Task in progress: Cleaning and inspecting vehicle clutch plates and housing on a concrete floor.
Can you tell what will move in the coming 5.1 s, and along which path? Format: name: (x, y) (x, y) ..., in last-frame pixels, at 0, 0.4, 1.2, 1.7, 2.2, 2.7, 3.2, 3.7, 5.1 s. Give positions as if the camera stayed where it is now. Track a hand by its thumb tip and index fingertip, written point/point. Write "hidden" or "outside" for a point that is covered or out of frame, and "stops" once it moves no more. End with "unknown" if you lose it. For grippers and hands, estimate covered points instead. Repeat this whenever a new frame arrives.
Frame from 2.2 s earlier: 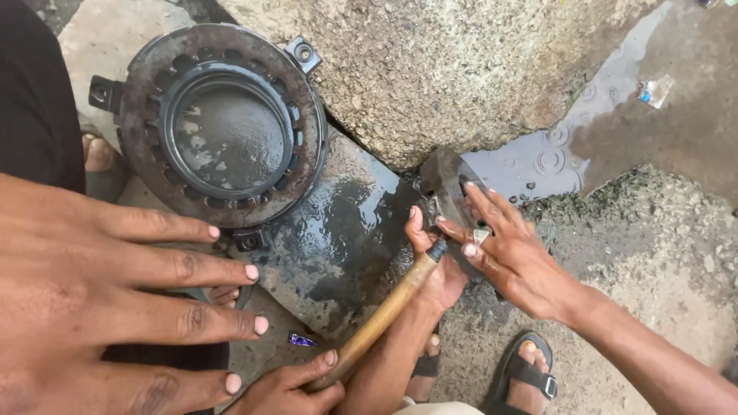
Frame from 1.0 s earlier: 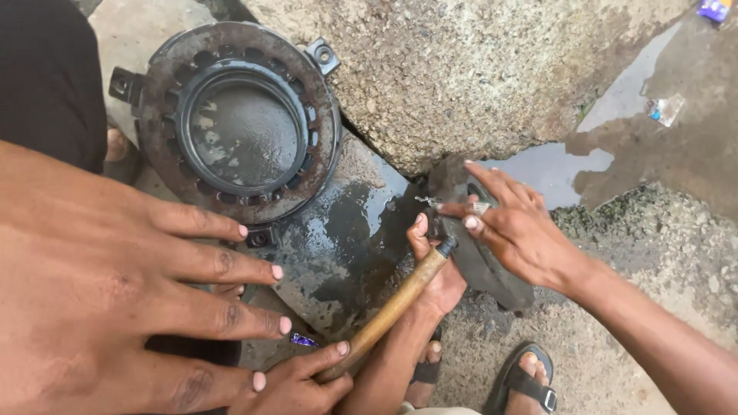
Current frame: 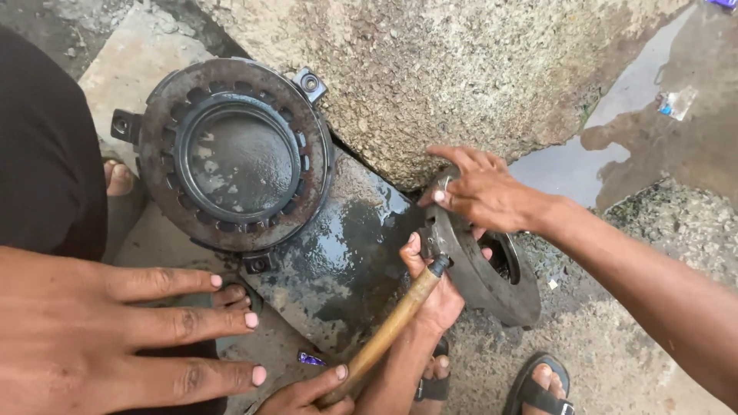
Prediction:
dark metal clutch housing ring: (481, 248) (484, 246) (468, 222) (473, 236) (469, 228) (483, 224) (524, 221) (506, 211) (535, 191)
left hand: (409, 231)/(458, 214) (411, 226)/(463, 212) (446, 273)/(487, 259) (453, 236)/(469, 201) (444, 228)/(470, 201) (463, 223)/(483, 191) (537, 253)/(525, 209) (587, 264)/(536, 212) (503, 127)/(535, 139)
right hand: (438, 200)/(426, 208) (445, 183)/(435, 179) (499, 238)/(500, 193) (488, 276)/(497, 220) (472, 262)/(499, 195) (500, 229)/(521, 164) (525, 223)/(533, 187) (542, 222)/(514, 203) (504, 238)/(504, 189)

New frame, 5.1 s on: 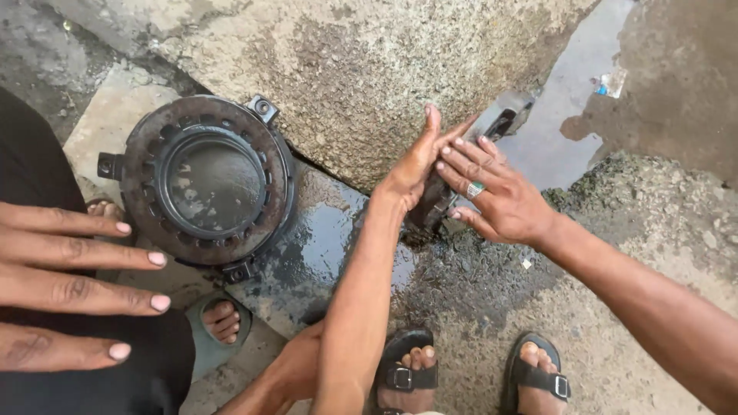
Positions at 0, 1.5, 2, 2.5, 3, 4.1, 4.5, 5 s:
dark metal clutch housing ring: (470, 161) (462, 142) (460, 161) (484, 158) (468, 148) (459, 155) (451, 150) (453, 161)
left hand: (426, 112)/(470, 121) (441, 152)/(433, 128) (427, 153)/(414, 144) (409, 145)/(423, 153) (405, 173)/(414, 157) (400, 155)/(422, 164) (430, 130)/(430, 131) (402, 135)/(421, 147)
right hand: (452, 206)/(440, 163) (432, 202)/(432, 162) (424, 243)/(418, 222) (438, 227)/(436, 205) (416, 208)/(424, 187) (411, 184)/(413, 168) (425, 181)/(422, 156) (452, 188)/(434, 137)

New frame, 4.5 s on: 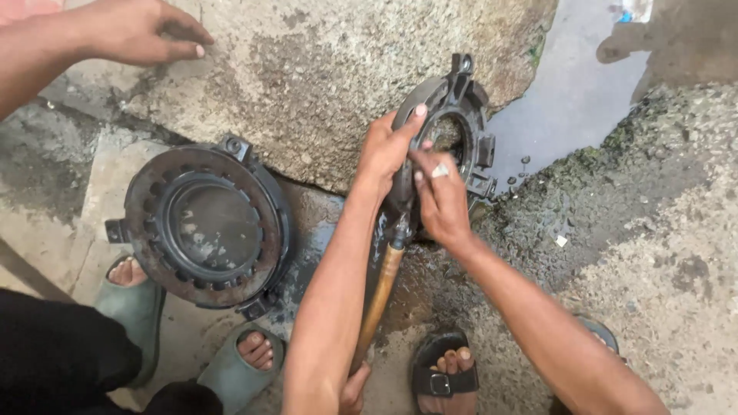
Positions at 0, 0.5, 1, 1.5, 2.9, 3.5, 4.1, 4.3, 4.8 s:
dark metal clutch housing ring: (441, 144) (445, 154) (444, 154) (448, 141) (464, 151) stops
yellowish water hose with dark nozzle: (381, 295) (381, 295) (381, 295) (381, 295) (402, 216) (401, 202) (399, 196) (400, 188) (395, 195)
left hand: (419, 119)/(423, 117) (389, 133)/(416, 138) (386, 132)/(416, 137) (379, 136)/(412, 134) (388, 222)/(372, 213) (389, 209)/(374, 203) (384, 204)/(369, 199) (385, 203)/(368, 195) (383, 198)/(367, 192)
right hand: (424, 178)/(414, 153) (461, 174)/(429, 124) (459, 177)/(426, 137) (433, 200)/(402, 151) (407, 185)/(406, 150) (418, 181)/(408, 145) (410, 168)/(401, 137) (421, 152)/(409, 123) (417, 174)/(400, 145)

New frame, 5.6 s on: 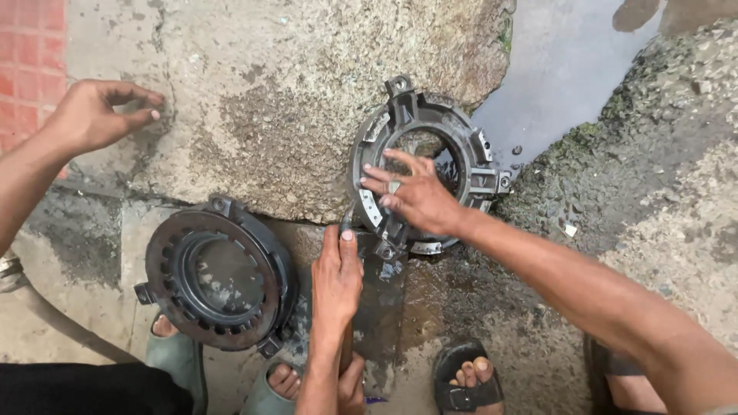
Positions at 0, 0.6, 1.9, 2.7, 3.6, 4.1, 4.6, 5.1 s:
yellowish water hose with dark nozzle: (347, 329) (350, 327) (349, 340) (350, 343) (355, 355) (358, 350) (358, 359) (364, 313)
left hand: (347, 231)/(348, 228) (351, 230)/(363, 239) (353, 234)/(366, 244) (355, 237)/(368, 246) (363, 234)/(374, 253) (365, 233)/(381, 264) (373, 236)/(388, 262) (373, 232)/(387, 259)
right hand: (381, 203)/(363, 182) (374, 207)/(360, 189) (376, 229)/(363, 181) (424, 211)/(385, 215) (430, 214)/(378, 196) (410, 195)/(397, 198) (392, 199)/(390, 213) (406, 178)/(400, 187)

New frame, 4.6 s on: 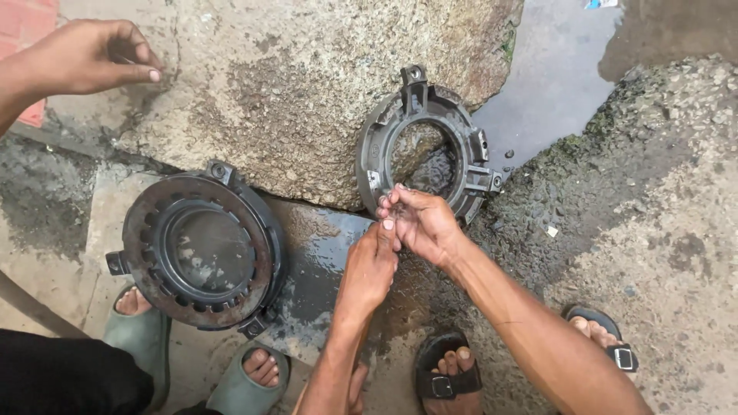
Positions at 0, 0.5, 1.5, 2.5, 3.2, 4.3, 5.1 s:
yellowish water hose with dark nozzle: (362, 340) (369, 295) (381, 216) (384, 214) stops
right hand: (401, 184)/(399, 198) (416, 165)/(410, 173) (391, 140)/(385, 100) (443, 130)/(410, 98) (458, 138)/(415, 115) (460, 144)/(424, 95) (467, 148)/(441, 86)

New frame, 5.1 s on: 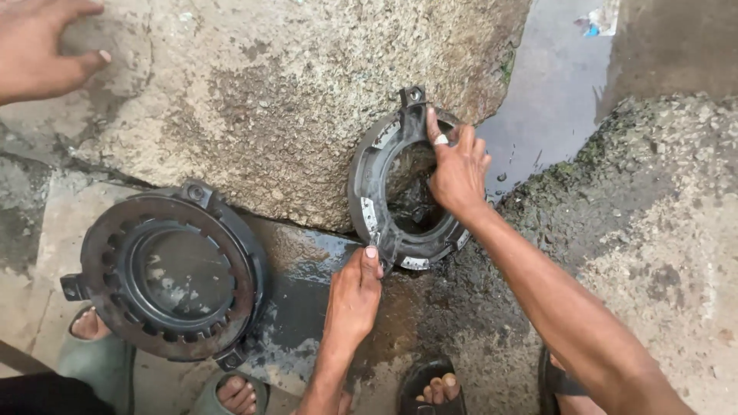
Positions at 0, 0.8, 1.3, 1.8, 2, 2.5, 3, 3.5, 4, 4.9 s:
right hand: (451, 175)/(428, 112) (455, 186)/(447, 147) (442, 193)/(450, 149) (441, 189)/(454, 149) (454, 225)/(468, 174) (444, 235)/(462, 202) (462, 224)/(466, 217) (489, 216)/(445, 205) (490, 209)/(452, 206) (458, 250)/(426, 229)

